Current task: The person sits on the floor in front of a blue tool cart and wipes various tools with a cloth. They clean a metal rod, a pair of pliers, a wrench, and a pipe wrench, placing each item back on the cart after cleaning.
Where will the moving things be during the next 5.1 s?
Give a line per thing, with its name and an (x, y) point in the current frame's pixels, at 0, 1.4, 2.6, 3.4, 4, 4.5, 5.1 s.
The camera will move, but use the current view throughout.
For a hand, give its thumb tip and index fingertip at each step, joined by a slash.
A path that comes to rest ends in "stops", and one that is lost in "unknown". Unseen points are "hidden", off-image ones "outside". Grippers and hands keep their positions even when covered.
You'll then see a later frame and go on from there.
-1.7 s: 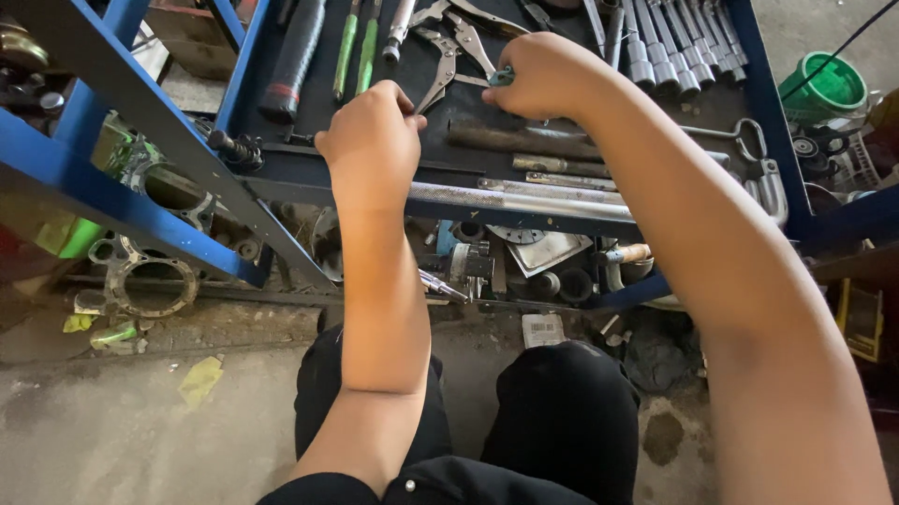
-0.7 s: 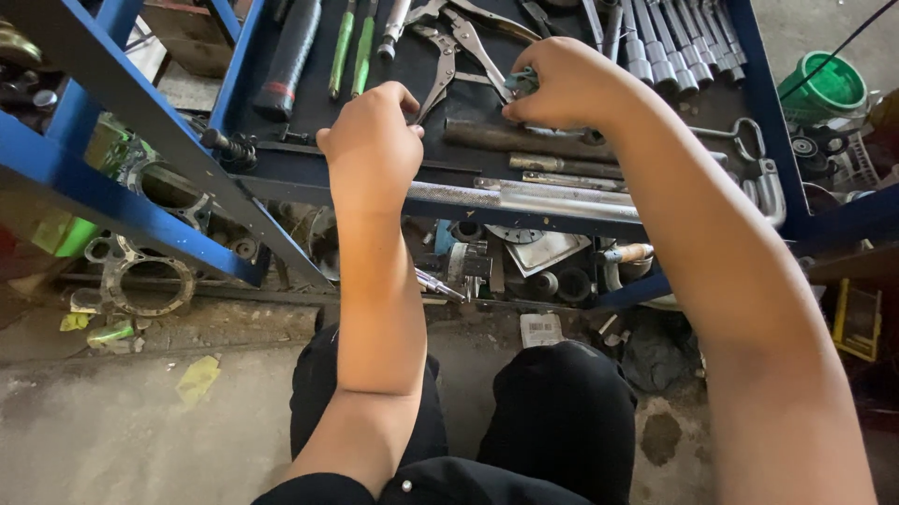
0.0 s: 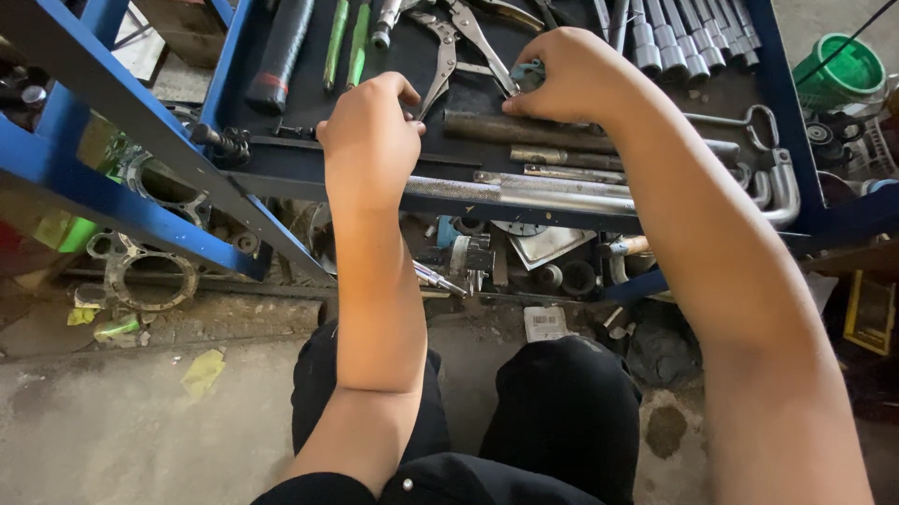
small teal cloth: (527, 73) (539, 83) (550, 104) (540, 107) (555, 109) (579, 99) outside
silver long-nose locking pliers: (458, 50) (458, 50) (458, 50) (458, 50) (487, 80) (491, 74) (489, 134)
left hand: (409, 121)/(411, 104) (408, 128)/(409, 97) (365, 126)/(354, 102) (426, 148)/(422, 142) (421, 135)/(419, 137) (426, 132)/(427, 143) (498, 175)/(509, 155)
right hand: (510, 113)/(522, 68) (535, 107)/(530, 82) (525, 119)/(544, 104) (528, 124)/(547, 131) (535, 124)/(547, 134) (553, 49)/(546, 80) outside

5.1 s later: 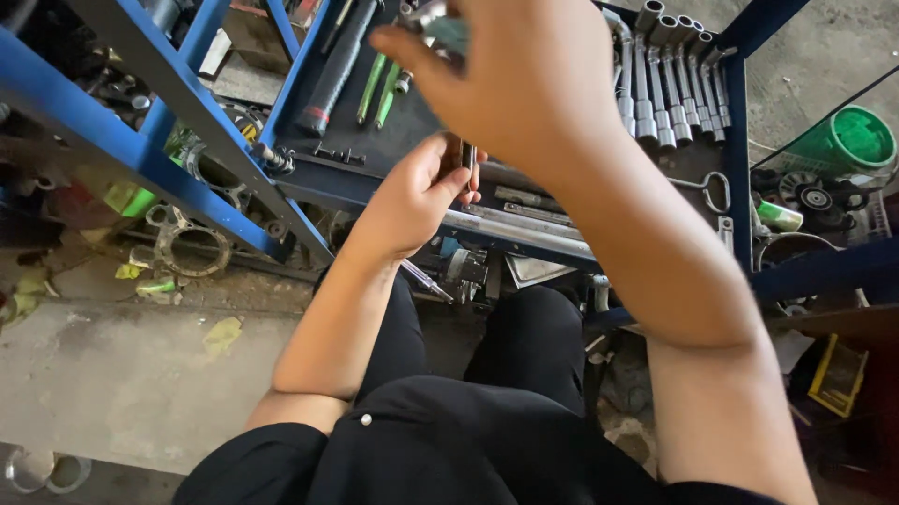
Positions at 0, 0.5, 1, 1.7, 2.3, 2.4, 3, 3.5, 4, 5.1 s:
small teal cloth: (447, 34) (478, 72) (496, 94) (493, 125) (491, 116) (489, 118) (490, 118) (516, 119) (511, 124) (565, 75)
silver long-nose locking pliers: (464, 140) (499, 48) (453, 58) (444, 100) (443, 97) (441, 99) (443, 97) (445, 100) (443, 102) (458, 85)
left hand: (469, 174)/(480, 159) (478, 186)/(493, 160) (403, 114)/(406, 113) (428, 151)/(420, 129) (425, 150)/(417, 125) (424, 150)/(415, 124) (422, 151)/(409, 123) (424, 155)/(406, 129) (423, 157)/(407, 129) (401, 138)/(419, 128)
right hand: (424, 28)/(457, 0) (483, 117)/(486, 106) (482, 111)/(502, 121) (480, 143)/(504, 152) (472, 138)/(483, 132) (473, 139)/(484, 129) (474, 146)/(484, 113) (511, 149)/(501, 124) (510, 156)/(496, 134) (558, 101)/(555, 71)

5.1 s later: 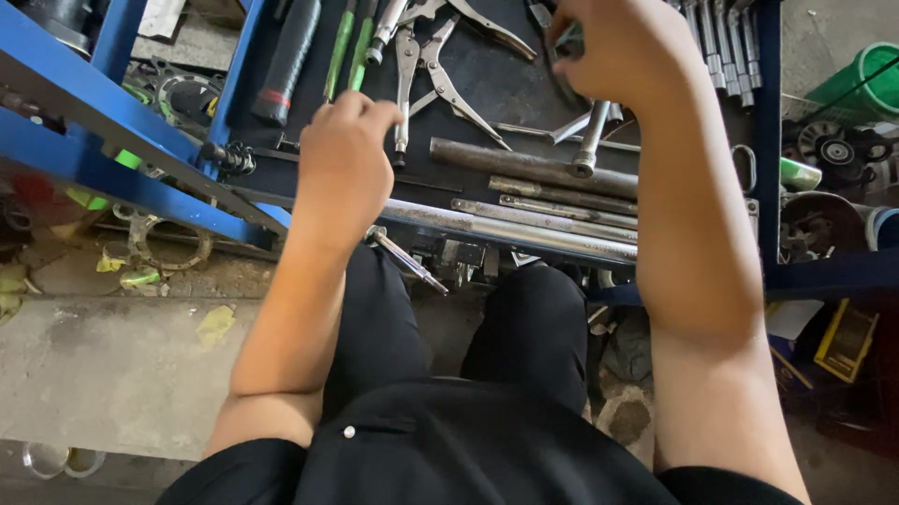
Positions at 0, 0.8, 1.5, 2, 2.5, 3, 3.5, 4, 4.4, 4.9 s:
dark-handled needle-nose pliers: (549, 35) (549, 35) outside outside outside outside stops
left hand: (374, 132)/(394, 119) outside (453, 9)/(488, 5) outside outside outside outside outside outside outside
right hand: (558, 78)/(556, 40) (578, 57)/(592, 34) (578, 25)/(593, 5) (546, 19)/(561, 15) outside outside outside outside outside outside

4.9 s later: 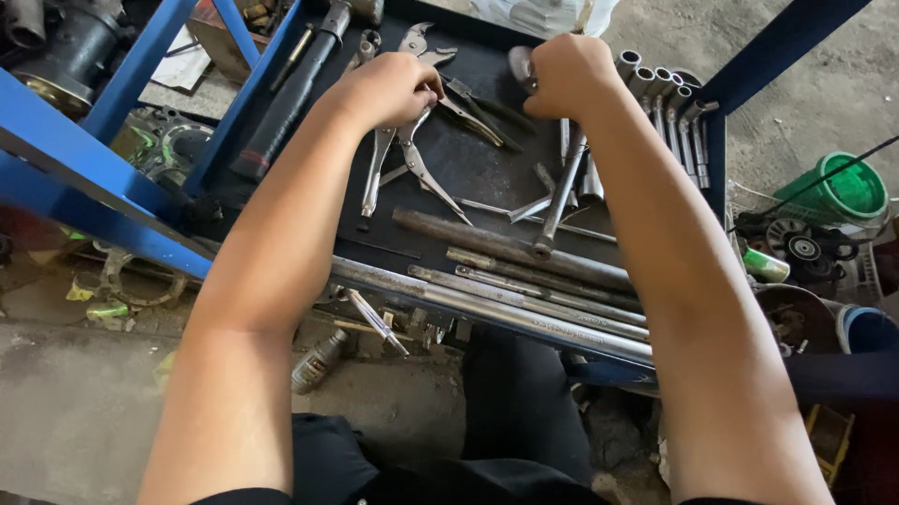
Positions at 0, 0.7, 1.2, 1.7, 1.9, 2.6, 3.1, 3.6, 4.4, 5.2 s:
small teal cloth: hidden hidden hidden hidden hidden hidden hidden hidden (567, 158) (582, 130)
brown grinding disc: (523, 67) (516, 42) (493, 68) (485, 71) stops
long L-shaped socket wrench: (565, 187) (565, 187) (565, 187) (565, 187) (565, 187) (565, 187) (565, 187) (565, 187) (565, 187) (538, 187)
left hand: (431, 98)/(438, 92) (430, 96)/(436, 88) (431, 100)/(435, 91) (432, 104)/(436, 95) (433, 101)/(436, 94) (432, 104)/(436, 94) (430, 106)/(436, 97) (437, 106)/(442, 99) (452, 124)/(457, 118) (458, 142)/(467, 133)
right hand: (538, 106)/(550, 86) (548, 29)/(560, 15) (523, 67)/(543, 57) (511, 88)/(542, 72) (542, 67)/(560, 57) (555, 91)/(567, 73) (556, 91)/(572, 71) (580, 161)/(590, 156) (552, 178)/(564, 159) (552, 140)/(558, 131)

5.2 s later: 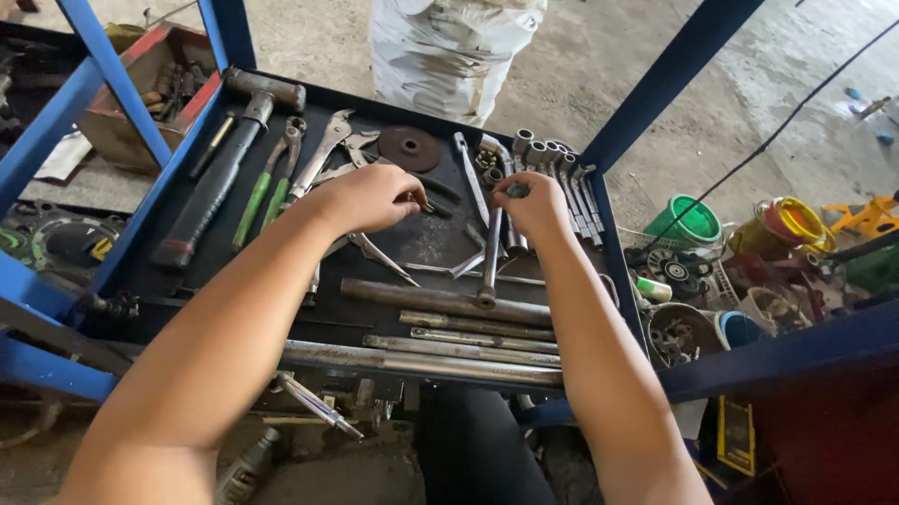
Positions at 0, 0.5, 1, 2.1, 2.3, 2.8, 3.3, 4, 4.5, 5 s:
small teal cloth: (517, 189) (509, 190) hidden (497, 163) (495, 164) (496, 160) (441, 242) (358, 335) (350, 327) (358, 343)
left hand: (414, 211)/(421, 203) (427, 217)/(432, 206) (429, 216)/(431, 207) (445, 192)/(445, 123) (455, 218)/(450, 133) (446, 196)/(437, 130) (379, 331)/(298, 277) (58, 411)/outside (237, 358)/(141, 355) (245, 347)/(161, 359)
right hand: (493, 200)/(497, 193) (488, 198)/(491, 194) (474, 221)/(473, 218) (471, 171)/(476, 161) (470, 165)/(477, 159) (466, 160)/(464, 155) (409, 252)/(395, 227) (333, 343)/(327, 327) (328, 335)/(323, 323) (335, 353)/(330, 342)

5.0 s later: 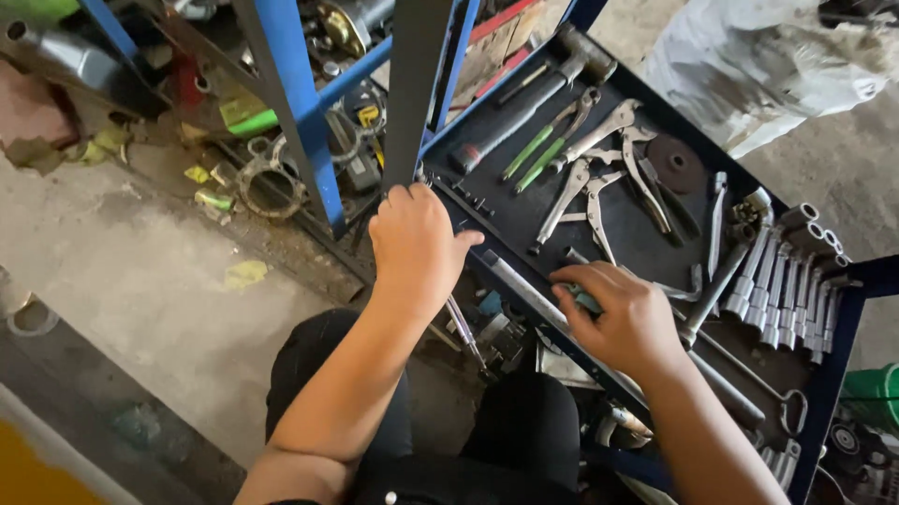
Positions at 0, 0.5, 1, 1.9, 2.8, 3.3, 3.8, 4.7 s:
small teal cloth: (582, 297) (596, 302) (794, 271) hidden hidden hidden (735, 262) (727, 266)
long L-shaped socket wrench: (716, 288) (716, 288) (716, 288) (731, 293) (756, 304) (779, 310) stops
small silver L-shaped hex key: (680, 293) (680, 293) (680, 293) (680, 293) (680, 293) (686, 270) (634, 211) (622, 236)
left hand: (479, 239)/(425, 209) (406, 252)/(383, 221) (507, 257)/(484, 230) (647, 255)/(636, 225) (663, 252)/(661, 242) (645, 262)/(638, 253) (591, 181)/(601, 185) (582, 201)/(591, 206)
right hand: (557, 292)/(557, 280) (568, 293)/(569, 279) (749, 263)/(772, 272) (691, 297)/(728, 324) (708, 314)/(729, 330) (704, 273)/(742, 287) (705, 257)/(733, 262) (692, 264)/(717, 263)

